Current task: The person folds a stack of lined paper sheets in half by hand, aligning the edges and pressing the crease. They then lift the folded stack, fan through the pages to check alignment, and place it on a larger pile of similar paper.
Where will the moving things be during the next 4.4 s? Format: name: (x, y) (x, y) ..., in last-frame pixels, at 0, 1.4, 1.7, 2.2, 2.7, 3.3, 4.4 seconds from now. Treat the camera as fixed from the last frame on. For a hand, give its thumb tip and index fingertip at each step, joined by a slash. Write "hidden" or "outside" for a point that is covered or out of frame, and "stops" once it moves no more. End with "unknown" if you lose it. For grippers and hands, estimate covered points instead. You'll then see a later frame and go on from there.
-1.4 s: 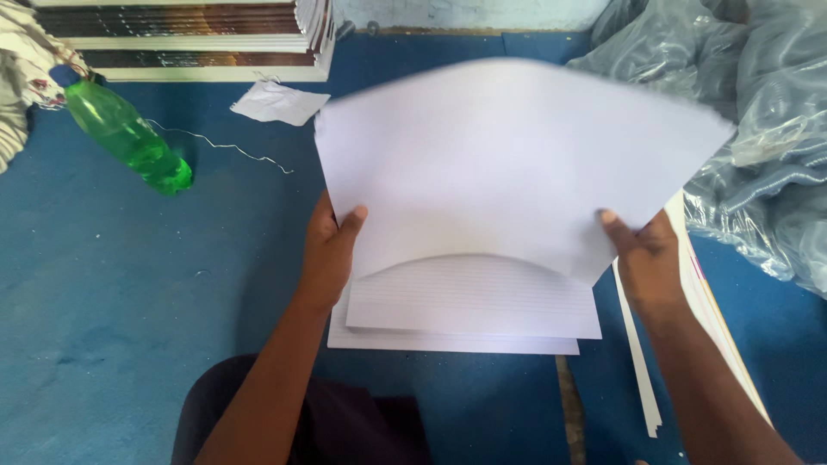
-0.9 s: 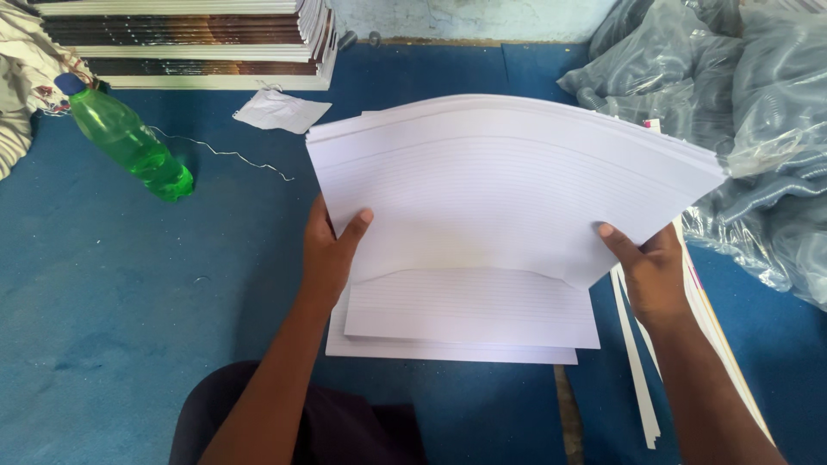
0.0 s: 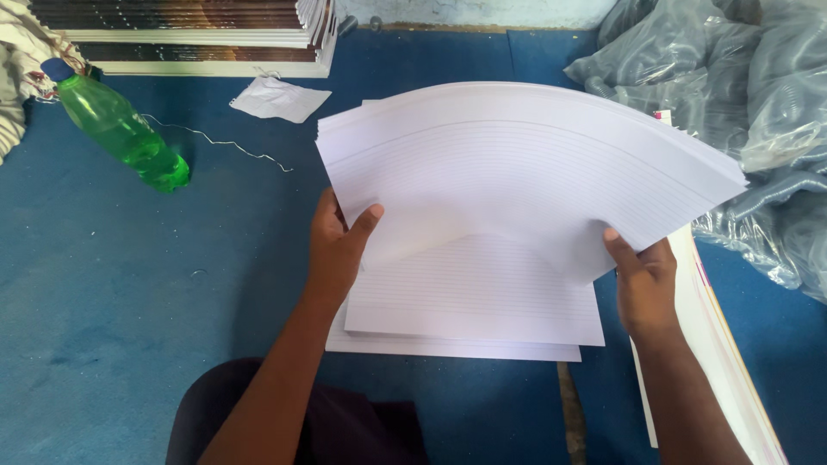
stack of lined paper sheets: (498, 174) (501, 174) (500, 171) (506, 172) (510, 156) (514, 166) (503, 220)
left hand: (382, 205)/(367, 189) (381, 203)/(371, 178) (369, 196)/(369, 177) (386, 204)/(364, 177) (380, 199)/(368, 179) (397, 214)/(376, 188) (403, 252)/(397, 244)
right hand: (608, 236)/(616, 214) (609, 224)/(613, 210) (621, 223)/(642, 201) (612, 226)/(632, 201) (620, 222)/(634, 210) (606, 234)/(618, 210) (610, 193)/(617, 183)

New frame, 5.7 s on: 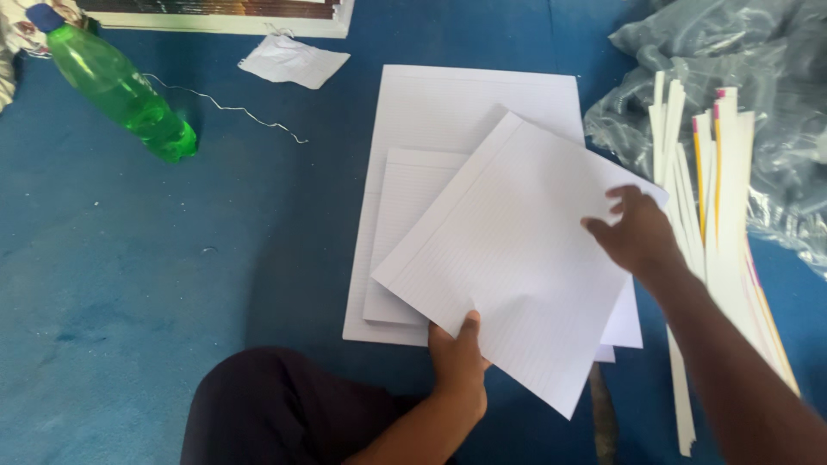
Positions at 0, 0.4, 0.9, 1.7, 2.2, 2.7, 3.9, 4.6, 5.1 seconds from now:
stack of lined paper sheets: (519, 258) (525, 251) (527, 253) (552, 264) (558, 264) (545, 265) (572, 234) (645, 117) (635, 113)
left hand: (474, 317)/(453, 308) (473, 310)/(462, 302) (458, 290)/(455, 290) (442, 252)/(437, 265) (459, 287)/(434, 262) (464, 235)/(451, 253) (505, 197)/(482, 185) (511, 170)/(492, 138) (508, 162)/(495, 143)
right hand: (584, 221)/(613, 193) (614, 278)/(614, 300) (586, 281)/(604, 272) (612, 279)/(626, 261) (624, 278)/(650, 271) (628, 258)/(635, 278) (651, 246)/(663, 240) (703, 206)/(738, 166) (696, 206)/(712, 181)

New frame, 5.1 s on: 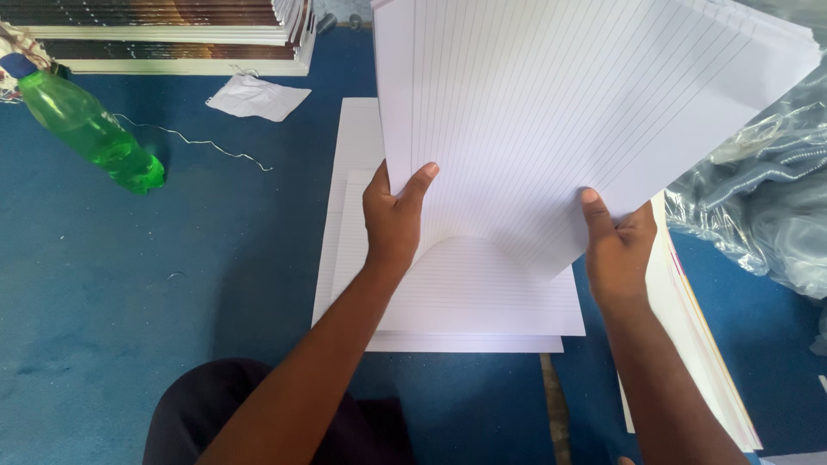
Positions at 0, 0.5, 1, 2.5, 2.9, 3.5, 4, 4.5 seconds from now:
stack of lined paper sheets: (530, 123) (521, 119) (521, 115) (482, 272) (476, 274) (478, 269) (478, 265) (482, 274)
left hand: (433, 167)/(425, 154) (428, 164)/(420, 149) (431, 173)/(412, 155) (460, 308)/(448, 320) (457, 306)/(444, 320) (454, 302)/(449, 306) (453, 301)/(453, 309) (366, 264)/(360, 264)
right hand: (588, 194)/(602, 174) (574, 187)/(591, 165) (564, 202)/(580, 186) (515, 221)/(522, 201) (524, 237)/(538, 208) (594, 300)/(611, 331) (575, 307)/(585, 325) (578, 303)/(590, 315)

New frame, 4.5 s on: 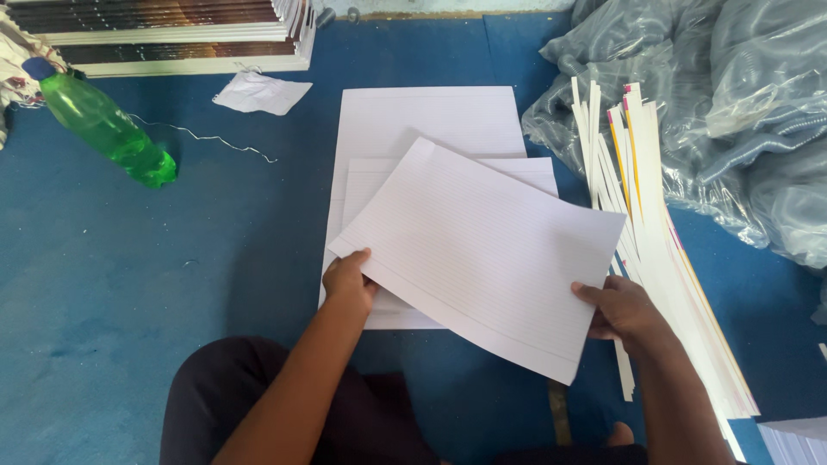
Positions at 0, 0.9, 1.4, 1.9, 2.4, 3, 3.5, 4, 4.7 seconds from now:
stack of lined paper sheets: (481, 256) (488, 251) (491, 251) (490, 253) (503, 171) (485, 152) (478, 154) stops
left hand: (368, 248)/(363, 248) (394, 197)/(382, 210) (416, 185)/(389, 188) (412, 194)/(403, 189) (395, 151)/(388, 143) (377, 189)/(350, 167) (371, 179)/(348, 162) (365, 181)/(357, 172) (364, 188)/(349, 173)
right hand: (576, 282)/(589, 294) (582, 266)/(596, 270) (592, 247)/(600, 271) (585, 258)/(599, 264) (599, 191)/(604, 182) (582, 207)/(600, 180) (569, 212)/(586, 198) (567, 212)/(584, 201) (571, 218)/(582, 204)

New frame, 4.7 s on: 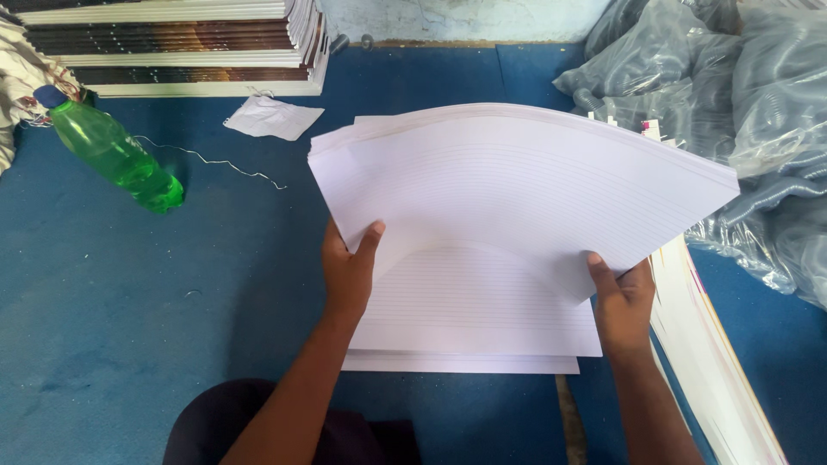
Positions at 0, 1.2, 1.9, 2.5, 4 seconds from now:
stack of lined paper sheets: (498, 187) (478, 281) (479, 280) (481, 280) outside
left hand: (381, 222)/(365, 206) (384, 256)/(370, 256) (375, 251)/(371, 259) (370, 260)/(362, 259) outside
right hand: (594, 258)/(605, 243) (576, 290)/(587, 298) (588, 288)/(588, 297) (600, 290)/(603, 295) outside

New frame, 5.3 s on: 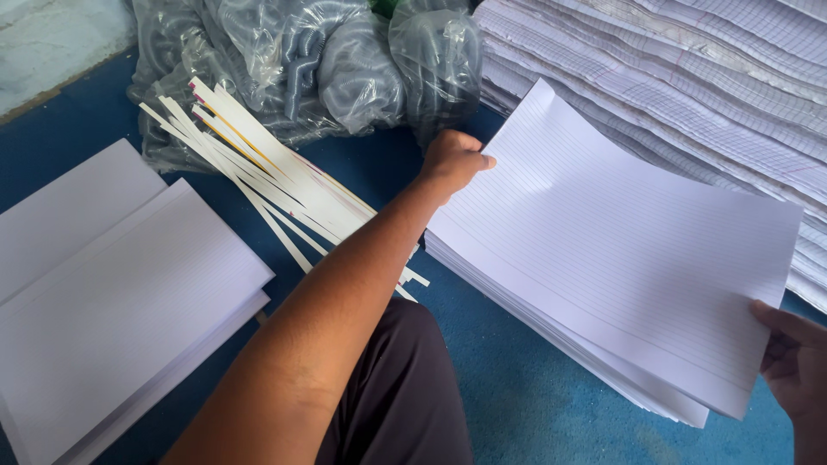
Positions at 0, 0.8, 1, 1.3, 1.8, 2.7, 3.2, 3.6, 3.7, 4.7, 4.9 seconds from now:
stack of lined paper sheets: (620, 252) (618, 253) (615, 253) (618, 254) (624, 258) (620, 256) (620, 252) (615, 254) (614, 254) (556, 223) (556, 223)
left hand: (494, 161)/(487, 154) (491, 167)/(478, 156) (490, 167)/(477, 157) (493, 167)/(476, 154) (499, 170)/(481, 154) (500, 172)/(483, 167) (508, 156)/(489, 172) (507, 163)/(489, 180) (502, 159)/(489, 182) (368, 264)/(378, 252) (366, 257)/(363, 261)
right hand: (765, 307)/(751, 320) (752, 310)/(738, 325) (754, 312)/(739, 326) (755, 315)/(740, 331) (758, 321)/(744, 336) (740, 324)/(741, 339) (758, 295)/(752, 330) (704, 315)/(724, 338) (703, 318)/(721, 337) (424, 212)/(437, 217) (386, 216)/(399, 218)

